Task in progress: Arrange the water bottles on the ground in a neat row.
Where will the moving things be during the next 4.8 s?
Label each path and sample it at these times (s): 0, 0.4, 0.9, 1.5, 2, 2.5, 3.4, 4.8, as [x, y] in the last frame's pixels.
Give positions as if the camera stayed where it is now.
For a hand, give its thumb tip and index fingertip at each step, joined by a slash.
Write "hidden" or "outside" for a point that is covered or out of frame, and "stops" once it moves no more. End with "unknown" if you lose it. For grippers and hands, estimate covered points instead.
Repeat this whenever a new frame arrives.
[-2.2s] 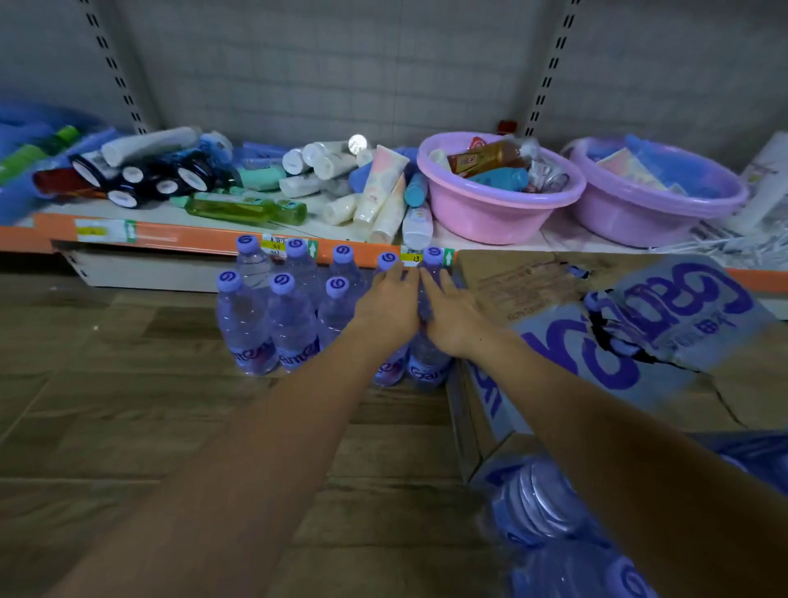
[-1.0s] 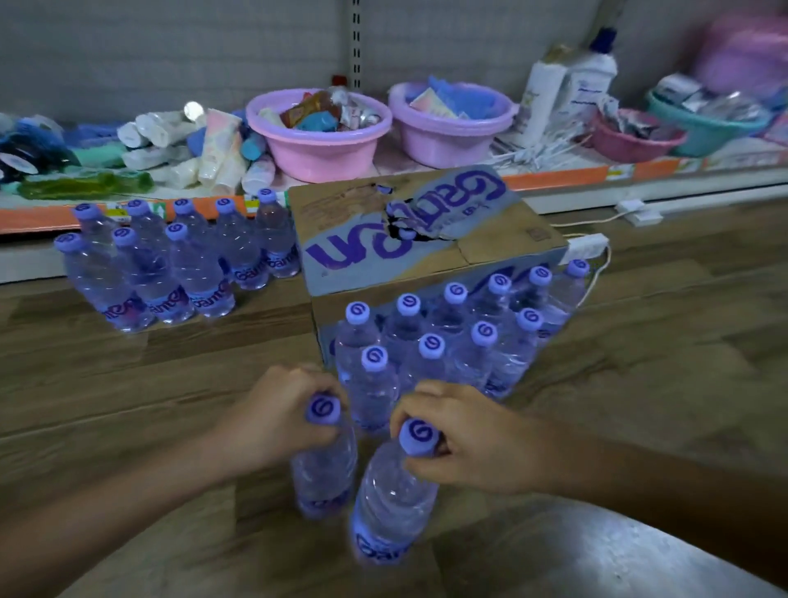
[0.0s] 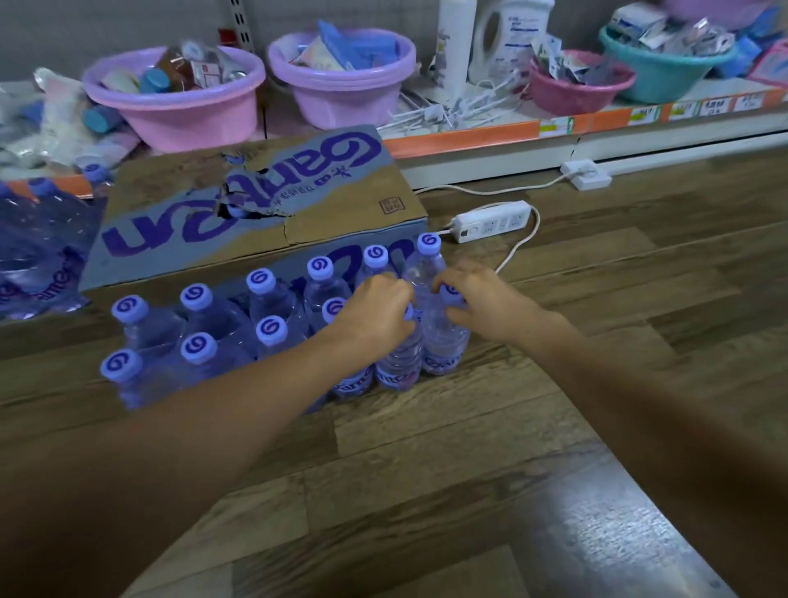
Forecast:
clear water bottle with blue cap: outside outside outside outside outside outside [20, 552] [161, 462]
clear water bottle with blue cap: [31, 265] [31, 265] [31, 265] [31, 265] [33, 262] [23, 299] [135, 544] [202, 457]
left hand: [405, 313]/[401, 308] [408, 305]/[401, 290] [341, 280]/[339, 244] outside outside outside [22, 549]/outside [161, 488]/[134, 420]
right hand: [449, 311]/[435, 289] [453, 303]/[438, 278] [376, 262]/[373, 226] outside/[2, 228] outside outside [64, 547]/[83, 501] [179, 470]/[195, 402]

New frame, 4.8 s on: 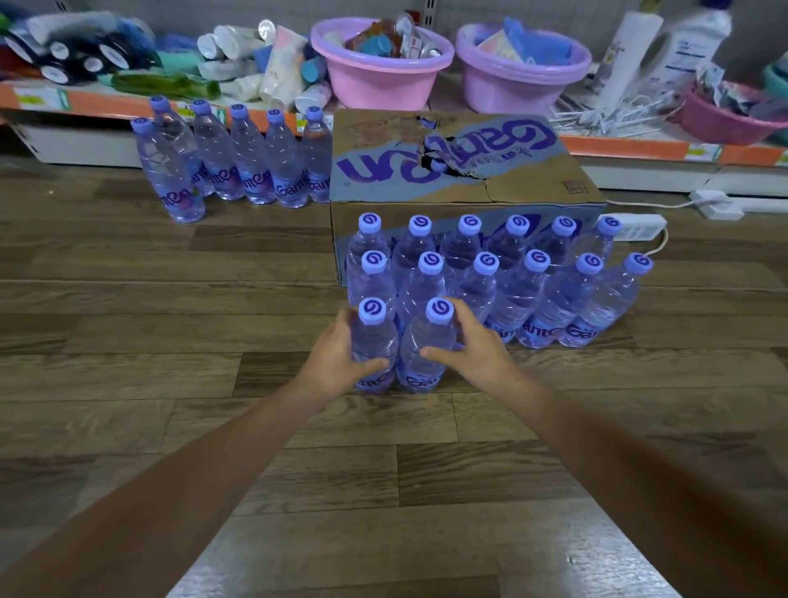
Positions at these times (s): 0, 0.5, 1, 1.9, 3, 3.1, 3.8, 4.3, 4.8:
clear water bottle with blue cap: [169, 173] [169, 173] [169, 173] [173, 176] [179, 215] [190, 227] [505, 289] [514, 369] [496, 353]
clear water bottle with blue cap: [318, 155] [318, 155] [318, 155] [318, 155] [289, 199] [280, 183] [632, 223] [571, 361] [548, 346]
left hand: [390, 362]/[370, 308] [391, 360]/[367, 308] [327, 303]/[313, 264] [168, 143]/[126, 126] [177, 203]/[149, 178] [192, 214]/[172, 184] [593, 258]/[533, 227] [558, 369]/[530, 330] [529, 349]/[503, 313]
right hand: [417, 349]/[427, 303] [416, 349]/[431, 298] [431, 262]/[431, 251] [290, 138]/[303, 130] [283, 177]/[296, 168] [281, 159]/[289, 145] [665, 160]/[647, 137] [578, 343]/[587, 320] [551, 330]/[558, 308]

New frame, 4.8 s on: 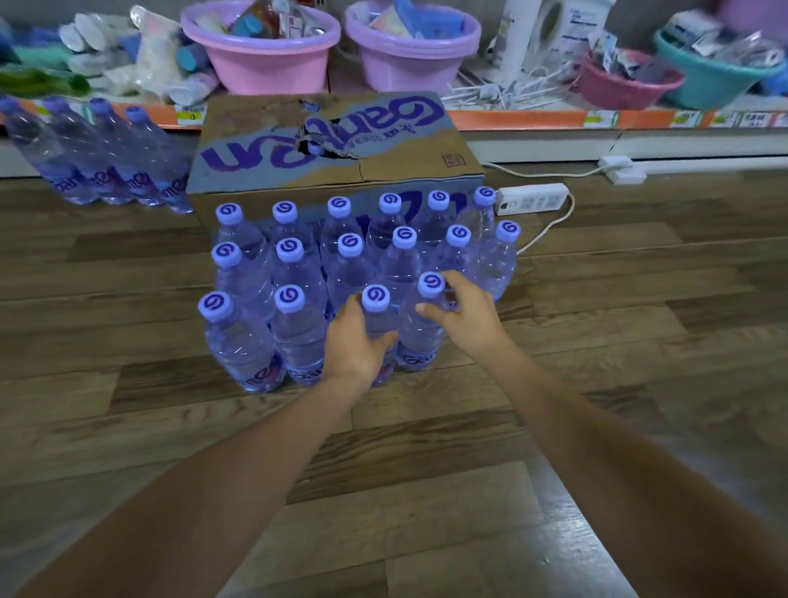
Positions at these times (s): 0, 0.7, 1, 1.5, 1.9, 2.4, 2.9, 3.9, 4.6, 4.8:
clear water bottle with blue cap: [129, 154] [129, 154] [129, 154] [129, 154] [129, 154] [129, 154] [129, 154] [53, 136] [506, 271] [485, 293]
clear water bottle with blue cap: [164, 160] [164, 160] [164, 160] [164, 160] [164, 160] [164, 160] [164, 160] [139, 132] [571, 288] [535, 305]
left hand: [396, 328]/[371, 294] [384, 311]/[364, 292] [385, 313]/[366, 290] [404, 290]/[370, 233] [156, 142]/[138, 132] [62, 165]/[56, 162] [104, 120]/[94, 105] [49, 68]/[55, 80] [551, 237]/[509, 237] [515, 275]/[477, 266]
right hand: [416, 305]/[426, 283] [405, 309]/[419, 273] [406, 308]/[419, 273] [415, 292]/[431, 260] [346, 182]/[340, 182] [153, 149]/[150, 145] [129, 132]/[161, 116] [134, 94]/[145, 63] [560, 273]/[573, 245] [530, 293]/[536, 266]

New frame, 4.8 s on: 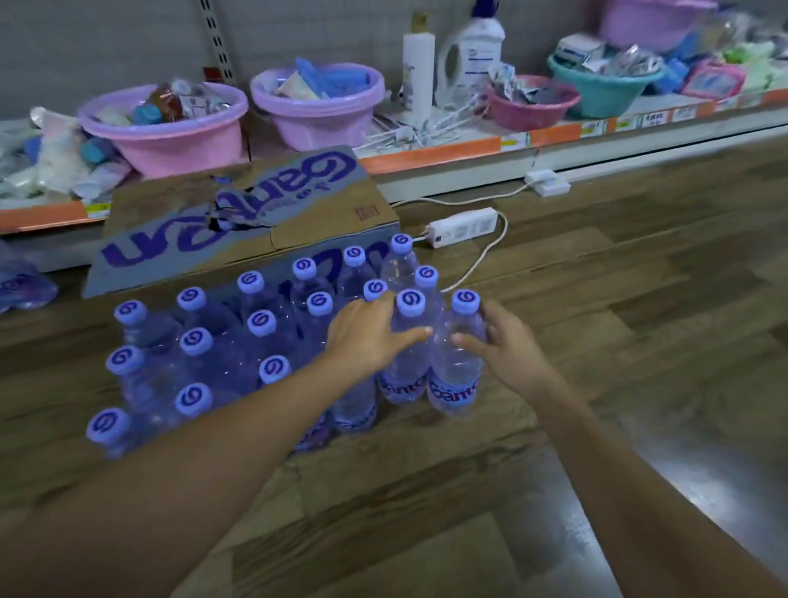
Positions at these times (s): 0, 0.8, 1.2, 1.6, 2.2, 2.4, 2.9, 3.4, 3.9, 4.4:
clear water bottle with blue cap: [405, 349] [403, 374] stops
clear water bottle with blue cap: outside outside outside outside outside outside outside outside outside [79, 582]
clear water bottle with blue cap: outside outside outside outside outside outside outside outside outside [205, 497]
left hand: [431, 326]/[393, 322] [424, 359]/[390, 324] [331, 308]/[330, 280] outside outside outside outside outside outside outside/[82, 532]
right hand: [451, 341]/[455, 309] [441, 355]/[442, 314] [395, 273]/[405, 250] [67, 344]/[68, 307] outside outside outside outside outside [131, 525]/[163, 439]

